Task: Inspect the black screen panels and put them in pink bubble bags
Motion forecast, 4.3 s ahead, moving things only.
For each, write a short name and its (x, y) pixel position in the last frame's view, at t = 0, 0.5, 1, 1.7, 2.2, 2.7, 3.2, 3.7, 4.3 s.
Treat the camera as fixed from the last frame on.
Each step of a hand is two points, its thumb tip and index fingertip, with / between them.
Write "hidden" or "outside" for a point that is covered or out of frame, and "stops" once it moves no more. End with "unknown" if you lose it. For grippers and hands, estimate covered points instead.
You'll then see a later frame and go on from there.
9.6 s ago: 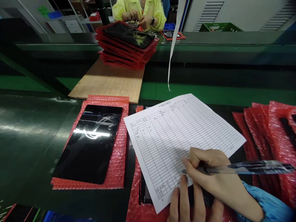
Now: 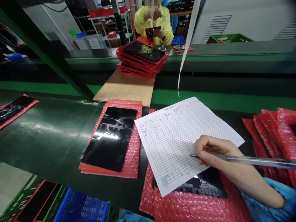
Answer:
clear ballpoint pen: (245, 160) (185, 107) (190, 119) (194, 119) (194, 120) (194, 119) (194, 119) (193, 115) (191, 117)
right hand: (194, 150)/(202, 159) (157, 116)/(169, 120) (163, 128)/(177, 130) (169, 124)/(179, 128) (169, 124)/(179, 128) (169, 124)/(179, 128) (169, 125)/(179, 128) (168, 121)/(179, 124) (167, 123)/(177, 125)

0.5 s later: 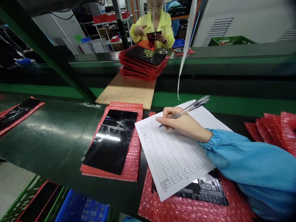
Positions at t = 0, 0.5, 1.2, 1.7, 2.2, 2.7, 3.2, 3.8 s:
clear ballpoint pen: (184, 112) (189, 123) (194, 123) (194, 124) (194, 123) (194, 123) (193, 119) (191, 121)
right hand: (156, 119)/(169, 124) (162, 132)/(176, 134) (169, 128)/(179, 131) (169, 127)/(179, 131) (169, 128)/(179, 132) (169, 128)/(179, 132) (168, 124)/(179, 128) (167, 126)/(177, 128)

